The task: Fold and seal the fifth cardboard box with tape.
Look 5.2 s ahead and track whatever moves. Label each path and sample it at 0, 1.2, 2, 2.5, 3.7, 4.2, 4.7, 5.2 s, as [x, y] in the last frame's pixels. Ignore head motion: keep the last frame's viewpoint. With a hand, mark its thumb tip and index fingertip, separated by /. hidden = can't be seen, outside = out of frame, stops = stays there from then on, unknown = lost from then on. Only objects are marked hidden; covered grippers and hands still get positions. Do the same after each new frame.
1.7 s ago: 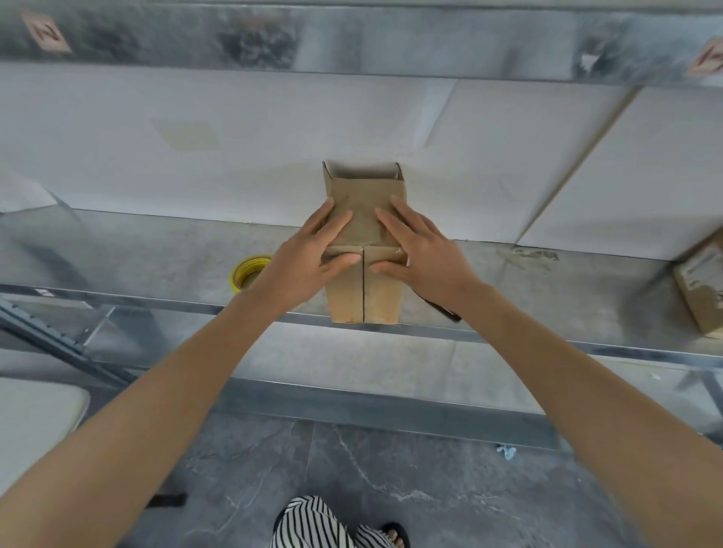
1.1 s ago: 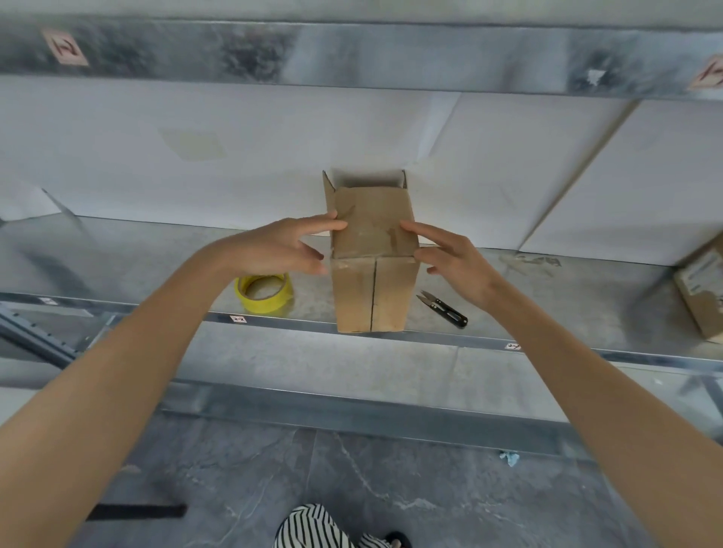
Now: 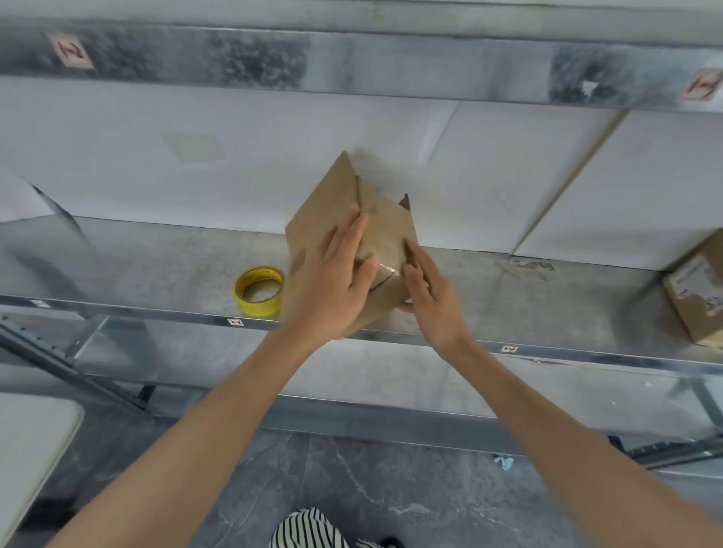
brown cardboard box: [348, 249] [328, 262] [354, 253] stops
yellow tape roll: [260, 292] [260, 292] [260, 292] [256, 289] [238, 193] [251, 217] [220, 236] [229, 247]
left hand: [376, 250]/[363, 205] [318, 271]/[314, 226] [346, 274]/[315, 215] [257, 312]/[263, 302] [272, 213]/[256, 224] [278, 216]/[241, 231] [242, 219]/[204, 237] [262, 227]/[226, 242]
right hand: [408, 263]/[407, 236] [379, 292]/[371, 281] [375, 244]/[378, 222] [369, 230]/[376, 199] [312, 203]/[300, 196] [341, 208]/[341, 198] [388, 210]/[390, 206] [433, 243]/[439, 240]

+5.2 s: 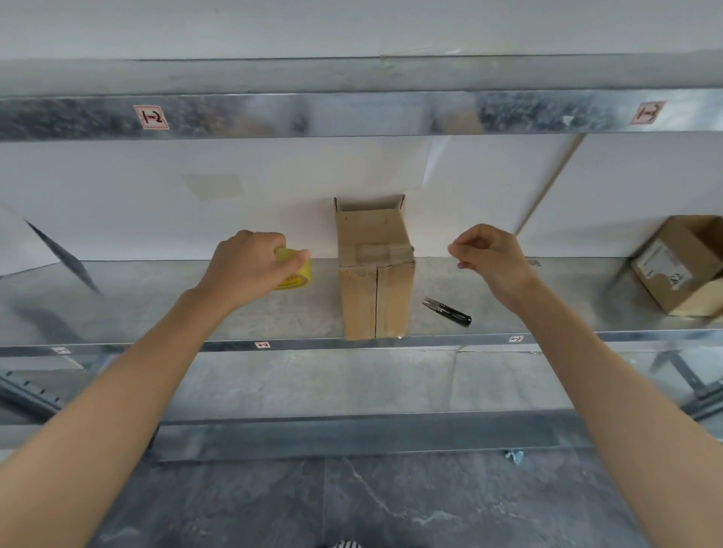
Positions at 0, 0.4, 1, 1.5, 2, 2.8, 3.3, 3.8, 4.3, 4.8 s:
brown cardboard box: [375, 267] [375, 267] [375, 267] [375, 267] [403, 267] [404, 266] [407, 267] [407, 267] [407, 266] [413, 265]
yellow tape roll: [288, 269] [298, 269] [327, 280] [332, 284] [385, 295] [376, 320] [375, 326] [374, 326] [386, 305] [326, 297]
black thread snips: [448, 312] [448, 312] [448, 312] [447, 303] [414, 235] [430, 255] [421, 322] [427, 319] [467, 229] [450, 230]
left hand: [307, 251]/[271, 267] [314, 256]/[279, 270] [331, 273]/[308, 293] [336, 274]/[313, 295] [386, 290]/[382, 301] [395, 298]/[406, 302] [399, 297]/[405, 306] [398, 296]/[404, 304] [408, 307]/[405, 311] [339, 302]/[352, 289]
right hand: [450, 250]/[456, 247] [446, 259]/[452, 256] [416, 265]/[416, 273] [451, 306]/[461, 308] [405, 239]/[418, 235] [430, 256]/[435, 251] [426, 322]/[430, 346] [422, 312]/[423, 332] [458, 236]/[471, 237] [441, 241]/[446, 236]

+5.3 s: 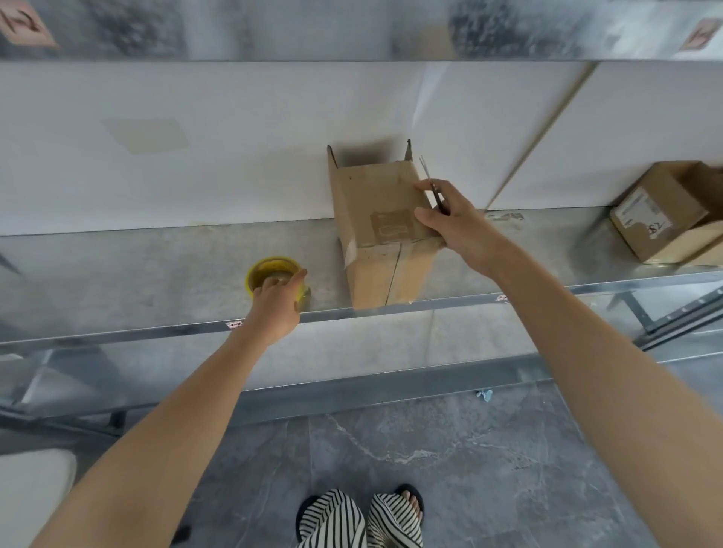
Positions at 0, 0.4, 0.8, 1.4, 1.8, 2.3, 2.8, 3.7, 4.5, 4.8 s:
black thread snips: [435, 192] [432, 191] [432, 190] [445, 188] [432, 264] [422, 277] stops
left hand: [292, 303]/[302, 269] [330, 233]/[350, 255] [342, 229]/[345, 233] [353, 217]/[346, 202] [356, 212]/[336, 199] [368, 210]/[338, 190] [378, 247]/[358, 191] [389, 217]/[352, 189] [360, 202]/[347, 193] [361, 226]/[354, 189]
right hand: [416, 210]/[413, 188] [412, 206]/[410, 184] [413, 205]/[410, 183] [440, 200]/[427, 193] [426, 262]/[430, 267] [444, 206]/[433, 193] [408, 246]/[408, 192] [402, 222]/[414, 191] [427, 204]/[415, 212] [405, 233]/[419, 198]

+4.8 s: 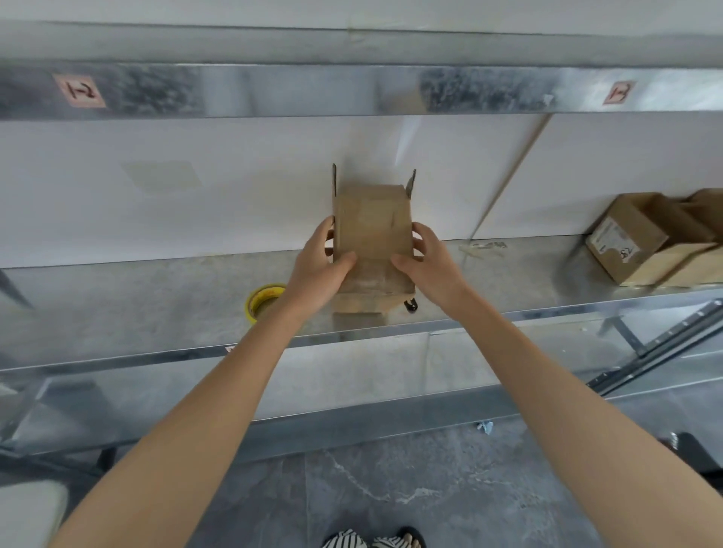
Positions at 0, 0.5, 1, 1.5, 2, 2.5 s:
brown cardboard box: [373, 243] [363, 288] [389, 300] [408, 297] [546, 285] [610, 263]
left hand: [353, 252]/[346, 219] [328, 251]/[331, 248] [340, 287]/[330, 244] [372, 336]/[353, 290] [499, 315]/[475, 272] [553, 275]/[541, 240]
right hand: [392, 257]/[405, 227] [411, 228]/[394, 258] [443, 291]/[430, 251] [474, 300]/[456, 259] [614, 289]/[601, 247] [675, 261]/[669, 221]

